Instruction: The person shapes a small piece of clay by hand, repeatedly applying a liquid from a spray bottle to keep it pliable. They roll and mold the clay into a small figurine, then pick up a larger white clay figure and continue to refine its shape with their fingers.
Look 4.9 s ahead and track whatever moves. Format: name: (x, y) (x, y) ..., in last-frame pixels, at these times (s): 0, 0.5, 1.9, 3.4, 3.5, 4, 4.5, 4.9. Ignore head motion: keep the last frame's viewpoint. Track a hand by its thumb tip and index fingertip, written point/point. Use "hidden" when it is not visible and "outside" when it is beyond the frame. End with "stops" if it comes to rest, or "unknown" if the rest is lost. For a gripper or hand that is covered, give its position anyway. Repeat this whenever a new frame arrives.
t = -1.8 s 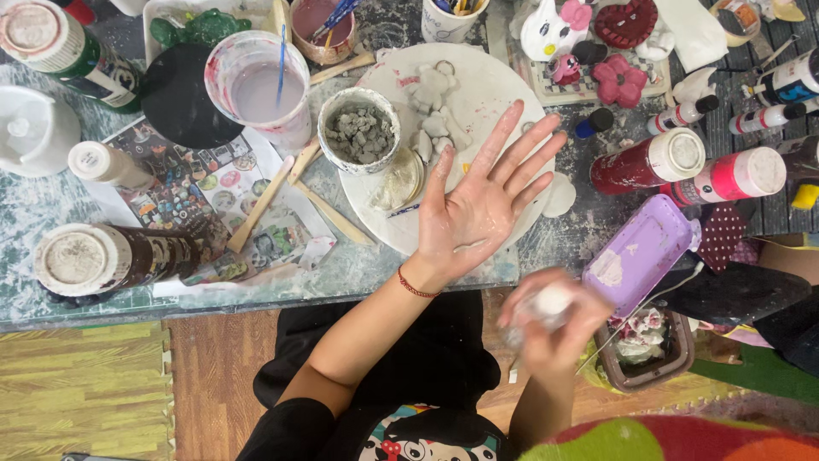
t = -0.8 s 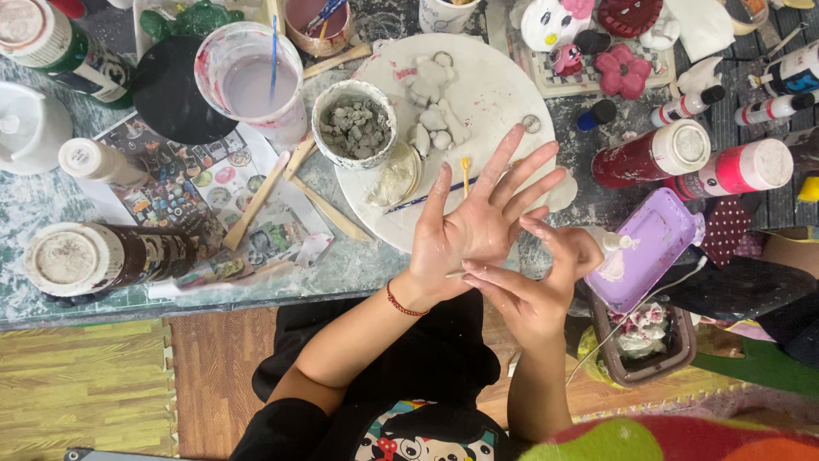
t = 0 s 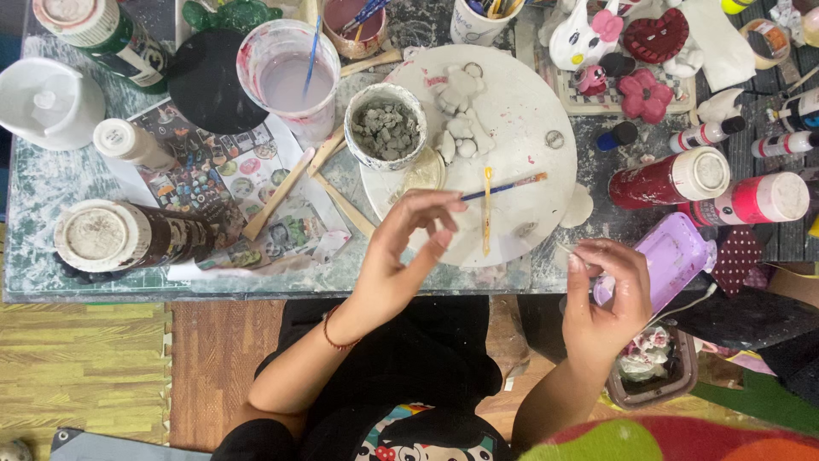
thin rolled clay strip: (567, 251) (549, 249) (626, 238) (551, 223) (548, 229) (533, 247) stops
white clay figure with key ring: (461, 87) (461, 87) (461, 87) (534, 148) (532, 175) (530, 212) stops
left hand: (453, 238)/(459, 197) (477, 257)/(481, 236) (445, 227)/(454, 205) (514, 145)/(549, 118) (510, 168)/(541, 142) (511, 233)/(538, 173) (515, 247)/(540, 178) (516, 241)/(541, 185)
right hand: (573, 255)/(586, 252) (558, 256)/(567, 251) (639, 248)/(655, 246) (560, 229)/(576, 224) (558, 235)/(573, 229) (541, 256)/(554, 250) (534, 260)/(550, 253) (533, 256)/(547, 249)

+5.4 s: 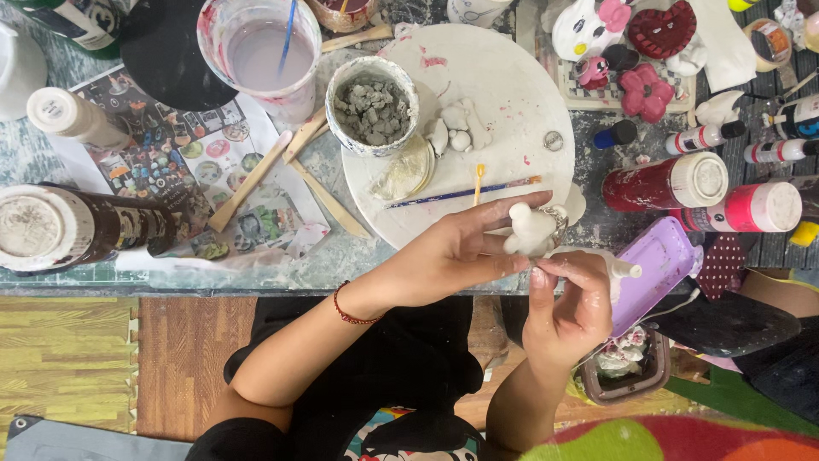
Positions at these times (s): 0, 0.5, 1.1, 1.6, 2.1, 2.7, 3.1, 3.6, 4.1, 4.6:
white clay figure with key ring: (531, 230) (529, 232) (524, 235) (520, 234) (516, 233) (514, 235) (512, 235) (511, 239) (515, 246) (517, 245)
left hand: (519, 266)/(546, 193) (513, 270)/(546, 197) (509, 274)/(539, 199) (507, 273)/(535, 198) (509, 277)/(536, 196) (505, 276)/(533, 198) (500, 278)/(531, 203) (505, 278)/(534, 205) (501, 248)/(532, 205) (502, 248)/(532, 217)
right hand: (534, 268)/(550, 264) (531, 268)/(549, 264) (528, 274)/(544, 269) (531, 270)/(545, 267) (520, 268)/(532, 264) (523, 271)/(530, 265) (522, 271)/(530, 265) (521, 275)/(534, 272) (523, 280)/(535, 275) (534, 275)/(547, 272)

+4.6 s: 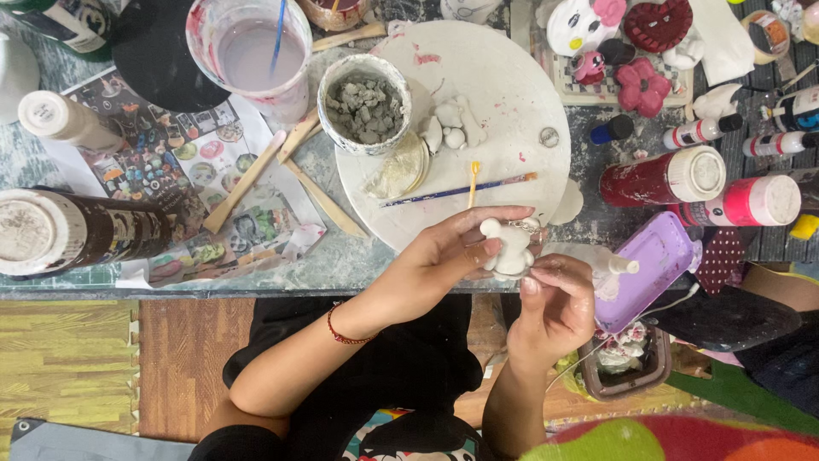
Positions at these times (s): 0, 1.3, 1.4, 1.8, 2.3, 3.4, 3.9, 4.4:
white clay figure with key ring: (509, 247) (510, 243) (509, 242) (504, 232) (516, 250) (508, 255) (498, 250) (497, 245)
left hand: (496, 250)/(525, 218) (495, 242)/(525, 210) (495, 240)/(524, 209) (499, 247)/(515, 198) (512, 281)/(532, 212) (509, 293)/(529, 214) (506, 274)/(528, 226) (502, 271)/(525, 224)
right hand: (528, 275)/(542, 272) (529, 307)/(531, 272) (520, 305)/(524, 271) (513, 301)/(517, 267) (567, 323)/(546, 294) (595, 302)/(623, 290) (590, 256)/(665, 294) (573, 246)/(618, 237)

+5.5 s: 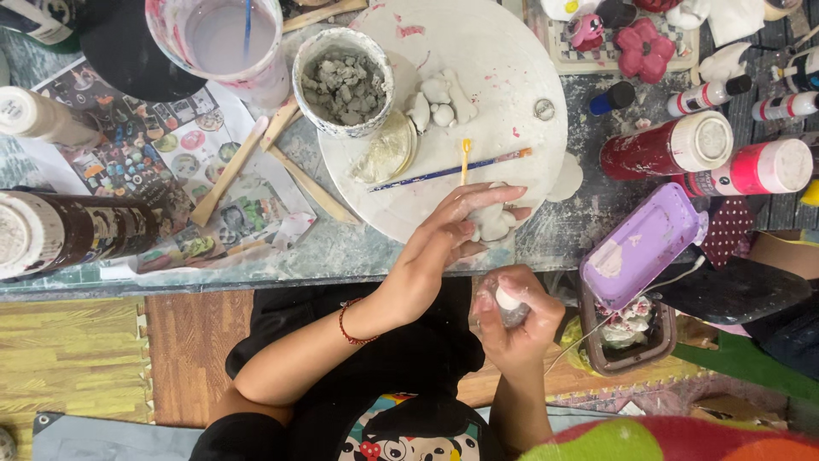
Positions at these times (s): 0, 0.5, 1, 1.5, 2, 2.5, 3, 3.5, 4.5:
clear spray bottle: (502, 305) (500, 312) (510, 314) (565, 251) (572, 239) stops
white clay figure with key ring: (491, 220) (495, 223) (494, 227) (489, 233) (498, 236) (501, 240) (506, 243) (503, 242) (504, 256)
left hand: (461, 232)/(516, 197) (464, 230)/(518, 200) (469, 231)/(517, 202) (485, 220)/(511, 200) (496, 222)/(524, 205) (514, 275)/(527, 208) (512, 283)/(530, 212) (507, 280)/(529, 202) (489, 257)/(537, 212)
right hand: (482, 295)/(516, 281) (482, 312)/(517, 294) (503, 309)/(534, 291) (555, 239)/(621, 238) (514, 302)/(530, 279) (509, 264)/(547, 242) (517, 270)/(548, 242) (532, 273)/(551, 239) (500, 301)/(534, 288)

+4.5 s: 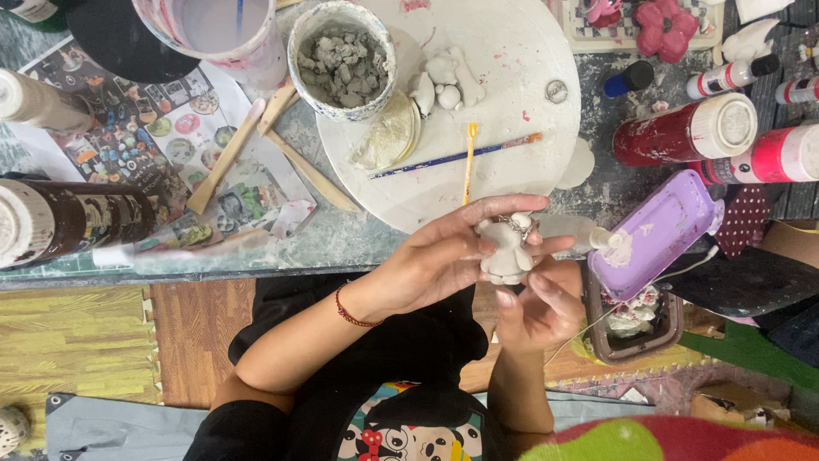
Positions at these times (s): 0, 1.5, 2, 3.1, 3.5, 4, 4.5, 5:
left hand: (491, 252)/(542, 205) (493, 233)/(533, 195) (494, 235)/(531, 198) (498, 250)/(531, 220) (497, 252)/(531, 216) (501, 276)/(501, 227) (453, 283)/(508, 227) (469, 270)/(531, 249)
right hand: (502, 296)/(538, 284) (510, 280)/(522, 277) (516, 278)/(525, 274) (516, 296)/(525, 286) (522, 281)/(525, 293) (510, 298)/(525, 244) (469, 272)/(528, 233) (471, 279)/(550, 265)

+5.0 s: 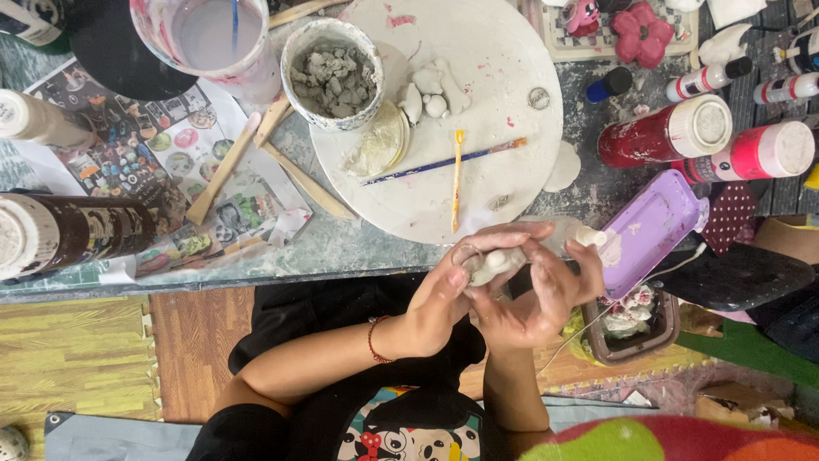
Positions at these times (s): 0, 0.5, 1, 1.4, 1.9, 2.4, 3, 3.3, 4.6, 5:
white clay figure with key ring: (491, 265) (486, 271) (486, 271) (486, 266) (487, 260) (484, 255) (479, 262) (481, 262) (475, 279) (476, 280)
left hand: (458, 269)/(517, 249) (457, 281)/(516, 241) (466, 295)/(507, 232) (472, 293)/(509, 227) (457, 258)/(521, 223) (454, 245)/(518, 214) (456, 245)/(515, 209) (465, 249)/(514, 209) (458, 297)/(494, 238) (442, 290)/(494, 227)
right hand: (462, 280)/(536, 264) (459, 296)/(510, 276) (469, 294)/(504, 270) (468, 294)/(492, 275) (472, 290)/(493, 268) (467, 294)/(491, 268) (506, 253)/(511, 253) (494, 258)/(507, 255) (493, 274)/(495, 261) (495, 288)/(497, 263)

